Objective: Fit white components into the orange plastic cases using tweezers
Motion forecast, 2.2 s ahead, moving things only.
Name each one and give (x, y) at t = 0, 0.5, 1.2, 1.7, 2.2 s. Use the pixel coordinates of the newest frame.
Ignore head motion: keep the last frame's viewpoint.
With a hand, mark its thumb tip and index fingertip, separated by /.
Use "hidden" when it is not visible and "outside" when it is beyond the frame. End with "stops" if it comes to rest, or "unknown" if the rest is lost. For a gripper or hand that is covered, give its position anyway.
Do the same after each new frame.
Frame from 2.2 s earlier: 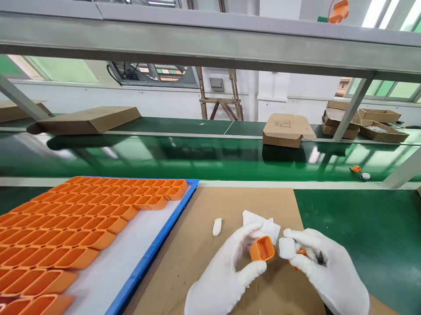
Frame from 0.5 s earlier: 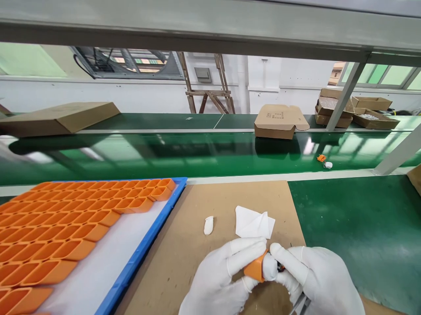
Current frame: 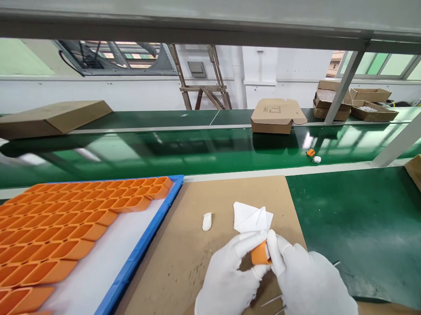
orange plastic case: (261, 254) (255, 259) (264, 275) (282, 263) (281, 241)
white component with orange plug cap: (268, 252) (263, 260) (278, 278) (283, 296) (284, 261)
metal tweezers: (275, 303) (299, 239) (298, 250) outside (289, 244)
left hand: (260, 258)/(269, 235) (266, 269)/(262, 248) (282, 291)/(279, 262) (286, 289)/(283, 258) (268, 265)/(266, 250)
right hand: (280, 257)/(269, 243) (275, 266)/(251, 257) (269, 285)/(268, 285) (272, 280)/(251, 261) (263, 246)/(265, 258)

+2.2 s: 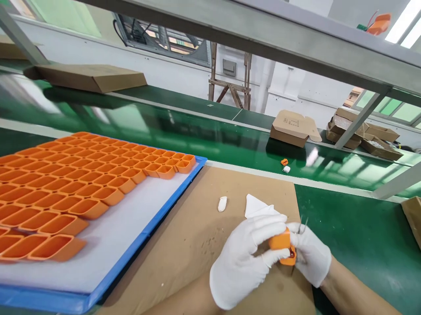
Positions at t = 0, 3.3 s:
orange plastic case: (280, 241) (226, 136)
white component with orange plug cap: (289, 252) (225, 137)

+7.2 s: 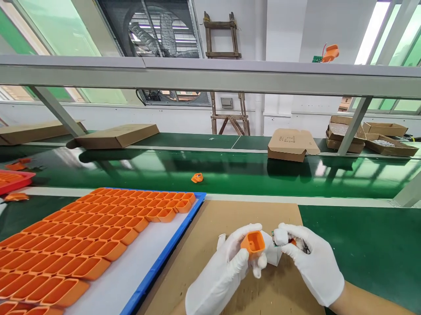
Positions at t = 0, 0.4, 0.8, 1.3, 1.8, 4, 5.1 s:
metal tweezers: (305, 248) (305, 251) (307, 257) hidden hidden hidden hidden
orange plastic case: (252, 249) (253, 250) (255, 246) (261, 255) (267, 261) (268, 258) (262, 249)
white component with orange plug cap: (281, 237) (281, 241) (280, 245) hidden hidden (272, 254) (276, 242)

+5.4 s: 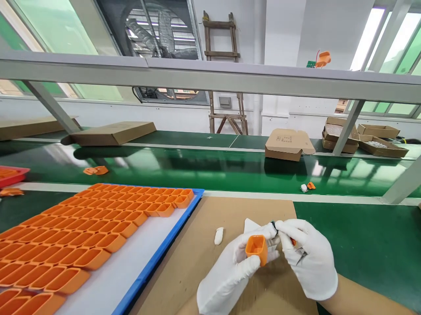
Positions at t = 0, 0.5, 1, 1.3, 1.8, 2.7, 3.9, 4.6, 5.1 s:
metal tweezers: (301, 255) (304, 236) (296, 270) (295, 279) (282, 286) (290, 262) (289, 244) (287, 262) (285, 277)
orange plastic case: (257, 249) (254, 248) (254, 252) (255, 257) (259, 250) (261, 252) (263, 259) (269, 271) (264, 261)
white component with orange plug cap: (270, 230) (277, 228) (268, 251) (268, 257) (263, 248) (265, 250) (269, 257) (270, 297) (274, 270)
left hand: (256, 255)/(272, 234) (266, 261)/(269, 243) (258, 256)/(267, 234) (258, 259)/(271, 238) (263, 261)/(272, 240) (254, 251)/(268, 234) (256, 254)/(271, 241) (283, 288)/(277, 248) (270, 268)/(269, 248)
right hand: (285, 232)/(275, 224) (286, 233)/(276, 221) (278, 251)/(267, 236) (274, 252)/(265, 262) (275, 254)/(265, 236) (266, 252)/(269, 284) (272, 259)/(262, 263) unknown

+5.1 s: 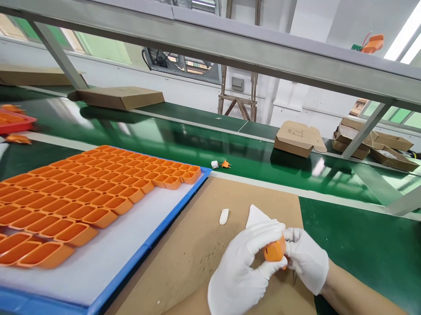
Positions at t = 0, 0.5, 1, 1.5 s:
metal tweezers: (293, 267) (313, 251) (312, 260) (302, 260)
white component with orange plug cap: (284, 259) (282, 247) (283, 250) (276, 243)
left hand: (279, 256)/(282, 237) (273, 252)/(283, 232) (273, 253)/(283, 236) (266, 247)/(281, 225)
right hand: (273, 240)/(272, 257) (290, 240)/(283, 257) (291, 244)/(284, 259) (292, 240)/(281, 245)

